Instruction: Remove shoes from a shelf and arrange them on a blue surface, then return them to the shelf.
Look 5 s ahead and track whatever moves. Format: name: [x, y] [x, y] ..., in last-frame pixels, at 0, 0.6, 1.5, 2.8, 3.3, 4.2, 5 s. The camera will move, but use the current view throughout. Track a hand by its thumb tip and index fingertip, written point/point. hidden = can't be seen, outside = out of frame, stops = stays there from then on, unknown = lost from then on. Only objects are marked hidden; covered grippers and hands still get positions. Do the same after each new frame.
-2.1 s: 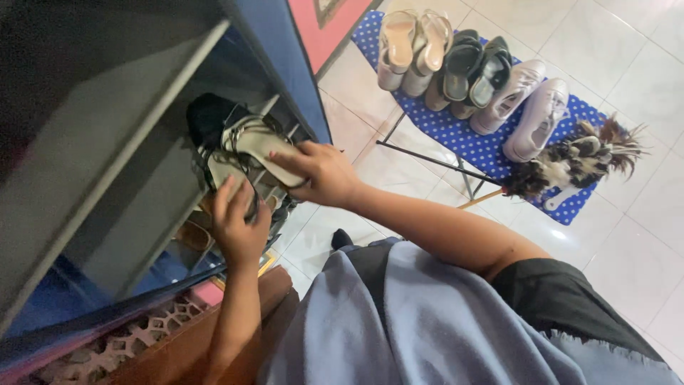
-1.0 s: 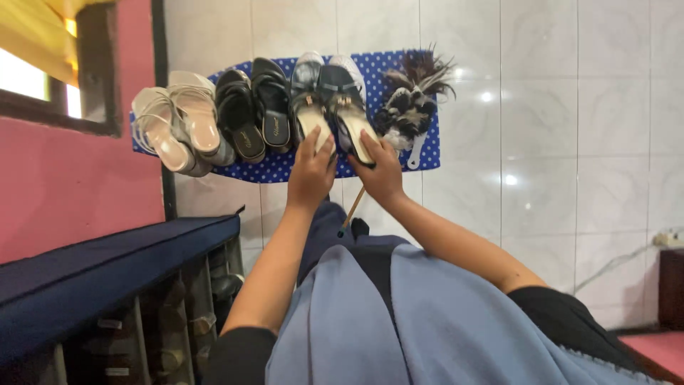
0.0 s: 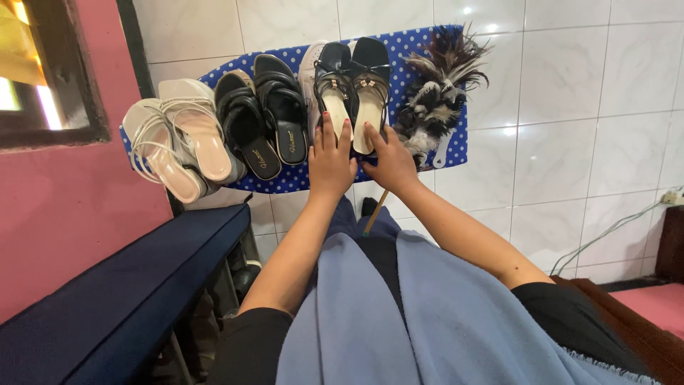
black sandal with cream insole: [333, 94] [317, 94] stops
black sandal with cream insole: [370, 94] [349, 95] stops
brown mule with bow: outside outside outside outside outside [255, 285] [228, 111]
brown mule with bow: hidden hidden outside outside outside [300, 253] [273, 104]
left hand: [354, 159]/[347, 119] [330, 196]/[307, 160] outside outside outside [293, 296]/[286, 283] [257, 162]/[254, 154]
right hand: [364, 165]/[367, 122] [338, 206]/[327, 165] outside outside outside [333, 268]/[330, 265] [290, 150]/[290, 152]

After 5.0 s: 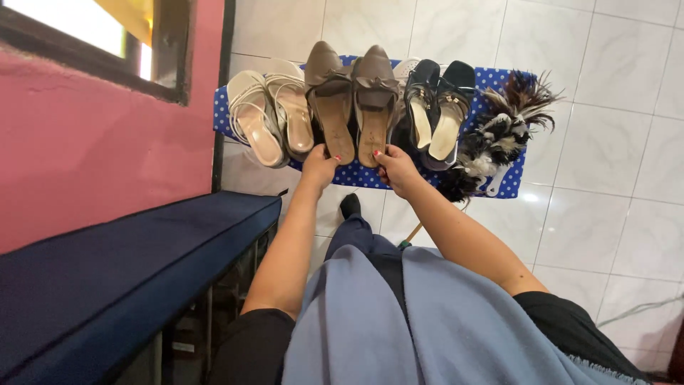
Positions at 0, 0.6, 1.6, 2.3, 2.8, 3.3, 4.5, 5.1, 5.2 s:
brown mule with bow: [330, 104] [341, 105] [322, 117] stops
brown mule with bow: [373, 105] [385, 106] [360, 124] stops
dark olive strappy flat sandal: outside outside outside outside outside [194, 351] outside [293, 358] [319, 329]
dark olive strappy flat sandal: [160, 332] [160, 332] [160, 332] [160, 332] [186, 340] [195, 322] [190, 361] [322, 347] [360, 320]
left hand: [340, 156]/[337, 148] [353, 166]/[337, 149] [334, 251]/[300, 234] [244, 350]/[218, 352] [185, 346]/[176, 343] [218, 318]/[210, 308] [240, 344]/[238, 337] [334, 324]/[326, 314] [347, 304]/[339, 293]
right hand: [375, 151]/[373, 153] [375, 162]/[383, 150] [343, 238]/[350, 200] [251, 335]/[245, 303] [207, 326]/[189, 305] [210, 309]/[204, 286] [236, 315]/[237, 303] [359, 295]/[353, 284] [382, 276]/[376, 266]

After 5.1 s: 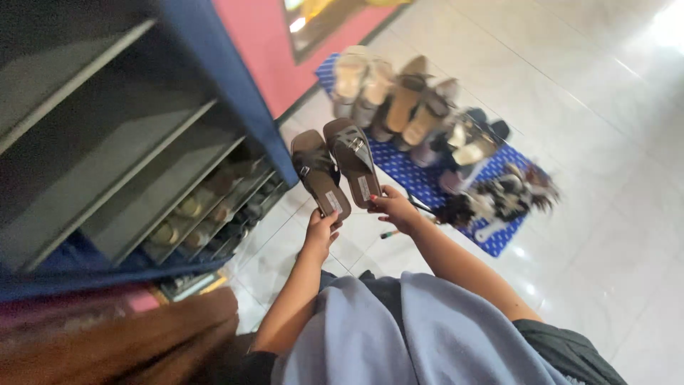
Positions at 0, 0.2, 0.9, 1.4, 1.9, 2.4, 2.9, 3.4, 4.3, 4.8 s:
dark olive strappy flat sandal: [318, 174] [346, 164] [360, 87] [362, 88] [364, 88] [349, 49] stops
dark olive strappy flat sandal: [354, 163] [385, 158] [396, 86] [391, 86] [392, 90] [378, 51] stops
beige pointed mule with copper straps: [164, 234] [164, 234] [164, 234] [164, 234] [164, 234] [164, 234] [164, 234] [164, 234] [157, 211] [140, 190]
beige pointed mule with copper straps: [189, 206] [189, 206] [189, 206] [189, 206] [189, 206] [189, 206] [189, 206] [189, 206] [201, 183] [174, 166]
left hand: [336, 212]/[332, 208] [357, 202]/[353, 197] [358, 113]/[359, 114] [363, 110]/[360, 111] [364, 114]/[353, 97] [360, 123]/[344, 101] [332, 163]/[310, 150] [278, 218]/[257, 213] [184, 204]/[164, 209] [167, 187]/[156, 197]
right hand: [372, 197]/[370, 193] [396, 194]/[394, 191] [399, 116]/[395, 114] [392, 116]/[389, 117] [388, 124]/[384, 129] [385, 130]/[387, 135] [356, 147]/[359, 148] [308, 183]/[311, 180] [201, 188]/[205, 174] [172, 170]/[189, 155]

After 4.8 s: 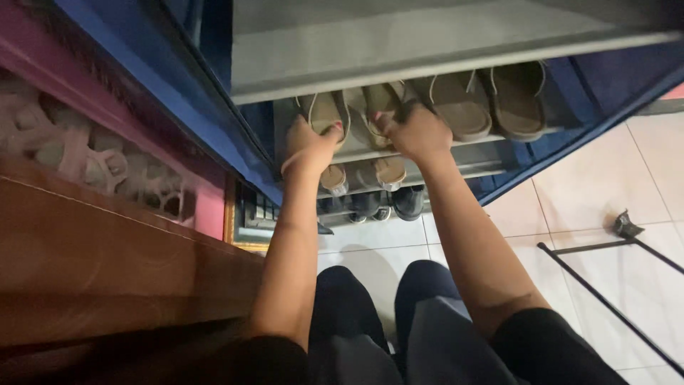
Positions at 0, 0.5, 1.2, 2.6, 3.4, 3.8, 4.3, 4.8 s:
beige pointed mule with copper straps: [324, 113] [316, 126] [369, 271] outside outside outside outside outside
beige pointed mule with copper straps: [383, 112] [380, 118] [446, 285] outside outside outside outside outside
left hand: [342, 129]/[315, 127] [313, 127]/[304, 135] [362, 324]/[358, 304] outside outside outside outside outside
right hand: [375, 115]/[404, 108] [392, 117]/[403, 105] [465, 341]/[454, 320] outside outside outside outside outside

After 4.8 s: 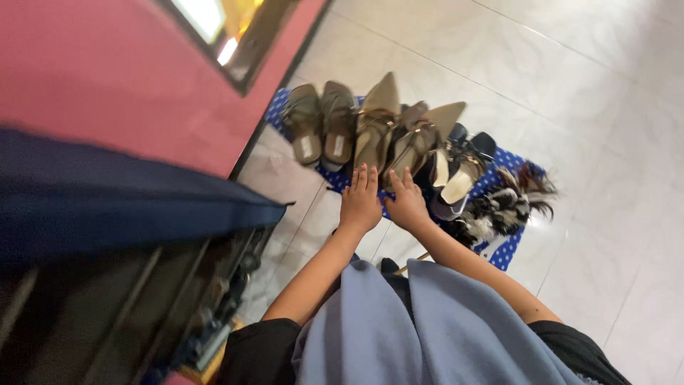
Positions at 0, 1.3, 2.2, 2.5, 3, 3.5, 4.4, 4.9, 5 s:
taupe slide with three buckles: outside outside [158, 304] [178, 286] [177, 334] outside [519, 237] [527, 142] [530, 139]
taupe slide with three buckles: [162, 358] [162, 358] [135, 349] [160, 316] [178, 341] outside [588, 272] [570, 161] [563, 158]
left hand: [376, 197]/[372, 167] [240, 349]/[217, 342] [171, 271]/[156, 281] [180, 256]/[173, 258] [223, 289]/[223, 285] [278, 371]/[274, 351] [433, 223]/[434, 207] [440, 165]/[433, 151] [440, 165]/[433, 150]
right hand: [385, 199]/[392, 169] [285, 288]/[282, 269] [187, 242]/[192, 227] [198, 233]/[202, 220] [252, 265]/[258, 256] [339, 335]/[338, 324] [504, 258]/[499, 245] [496, 201]/[494, 194] [492, 199]/[490, 193]

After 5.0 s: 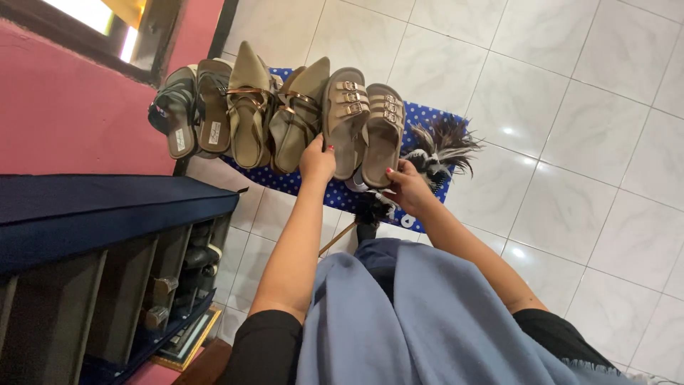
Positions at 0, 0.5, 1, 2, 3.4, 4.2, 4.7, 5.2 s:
taupe slide with three buckles: [345, 122] [345, 118] [344, 120] [350, 115] [347, 114] [345, 110] [344, 100] [344, 100]
taupe slide with three buckles: [383, 135] [378, 134] [379, 132] [385, 129] [384, 128] [407, 137] [405, 131] [405, 131]
left hand: [330, 145]/[324, 131] [331, 146]/[320, 130] [331, 148]/[322, 141] [337, 151]/[321, 144] [336, 151]/[317, 144] [343, 154]/[338, 146] [323, 189]/[315, 162] [218, 310]/[193, 295]
right hand: [388, 169]/[389, 163] [378, 169]/[378, 164] [378, 166]/[378, 162] [374, 167]/[376, 163] [371, 165]/[377, 158] [366, 170]/[373, 158] [329, 180]/[329, 150] [226, 293]/[209, 277]

